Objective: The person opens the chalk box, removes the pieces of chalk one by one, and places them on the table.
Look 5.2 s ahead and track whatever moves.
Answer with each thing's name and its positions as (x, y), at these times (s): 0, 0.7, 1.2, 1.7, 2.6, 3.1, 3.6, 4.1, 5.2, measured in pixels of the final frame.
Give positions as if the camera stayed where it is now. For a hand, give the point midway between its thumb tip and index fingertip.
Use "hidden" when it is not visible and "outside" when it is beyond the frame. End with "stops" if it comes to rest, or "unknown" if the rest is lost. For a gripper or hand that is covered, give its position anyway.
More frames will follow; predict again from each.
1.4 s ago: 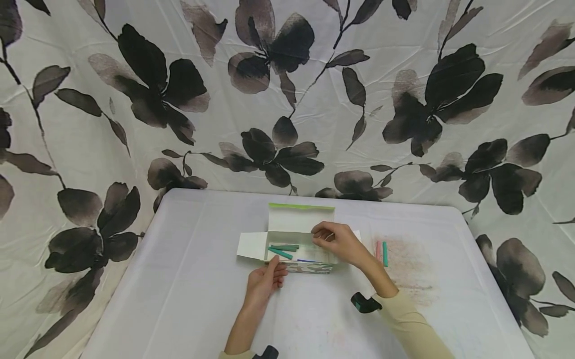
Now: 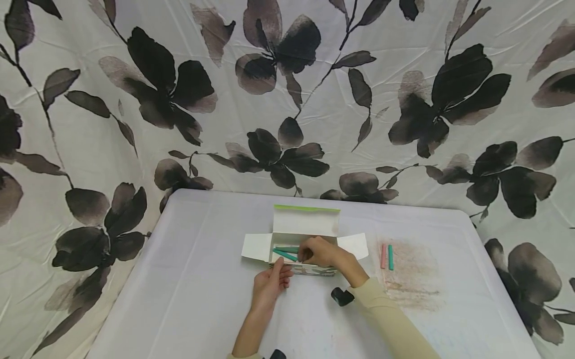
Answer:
dark blue chalk stick: hidden hidden (311, 258) (327, 249) (352, 232) (377, 231) (394, 241) (402, 255) (401, 263)
right hand: (293, 261) (298, 260) (300, 255) (311, 241) (343, 220) (369, 220) (387, 230) (396, 243) (394, 242)

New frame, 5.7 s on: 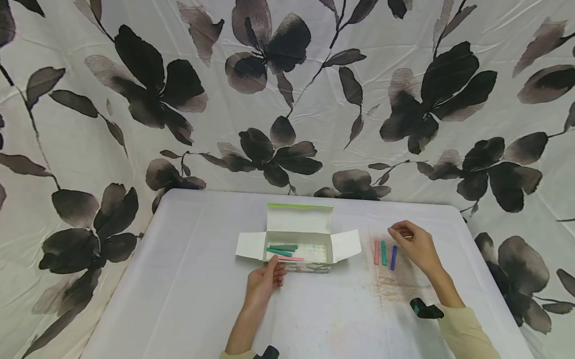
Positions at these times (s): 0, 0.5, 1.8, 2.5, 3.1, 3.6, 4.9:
pink chalk stick: (290, 259) (290, 259) (290, 259) (290, 259) (290, 259) (289, 259) (304, 247)
right hand: (380, 228) (362, 219) (300, 239) (286, 256) (288, 258) (288, 257) (297, 249)

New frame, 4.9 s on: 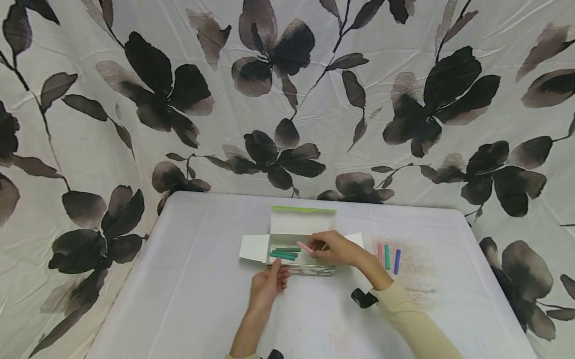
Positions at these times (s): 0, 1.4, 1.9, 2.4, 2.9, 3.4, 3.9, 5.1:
pink chalk stick: (307, 249) (359, 225) (384, 232) (400, 247) (405, 260) stops
right hand: (301, 251) (350, 226) (375, 232) (390, 247) (394, 260) (396, 255) (389, 239) (324, 227)

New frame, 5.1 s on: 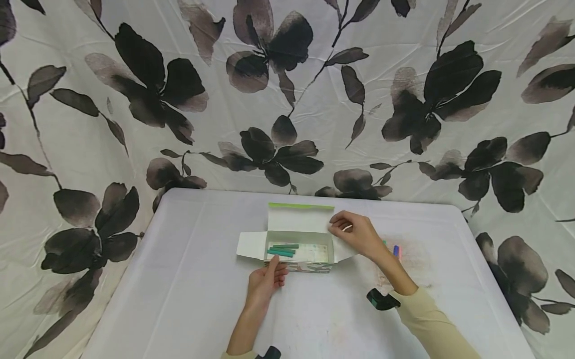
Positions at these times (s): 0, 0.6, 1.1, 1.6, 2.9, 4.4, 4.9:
light blue chalk stick: hidden hidden hidden hidden (313, 252) (378, 224) (398, 237)
right hand: (321, 226) (291, 247) (283, 255) (287, 258) (296, 245) (369, 213) (389, 226)

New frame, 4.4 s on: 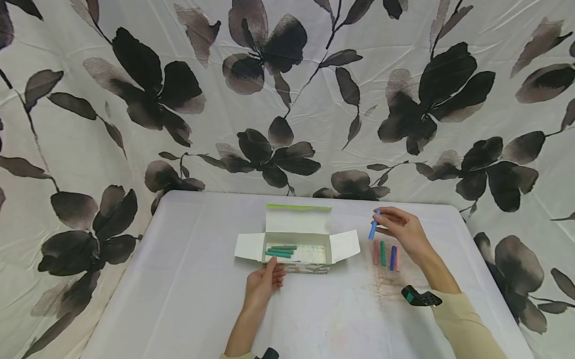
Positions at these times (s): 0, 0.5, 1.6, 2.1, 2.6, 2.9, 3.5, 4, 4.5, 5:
light blue chalk stick: (375, 224) (395, 237) (403, 263) stops
right hand: (366, 214) (386, 226) (393, 251) (391, 241) (377, 228) (365, 222) (332, 222) (303, 235) (286, 252) (285, 260)

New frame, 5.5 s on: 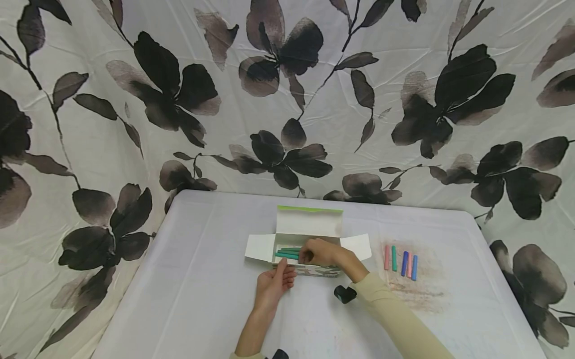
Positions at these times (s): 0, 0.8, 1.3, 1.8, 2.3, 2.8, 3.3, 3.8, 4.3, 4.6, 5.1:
dark blue chalk stick: hidden (309, 246) (327, 234) (351, 234) (381, 241) (392, 266) (391, 282) (381, 286) stops
right hand: (295, 262) (303, 249) (319, 239) (342, 239) (370, 246) (381, 268) (380, 284) (375, 286) (377, 278) (378, 261) (360, 235)

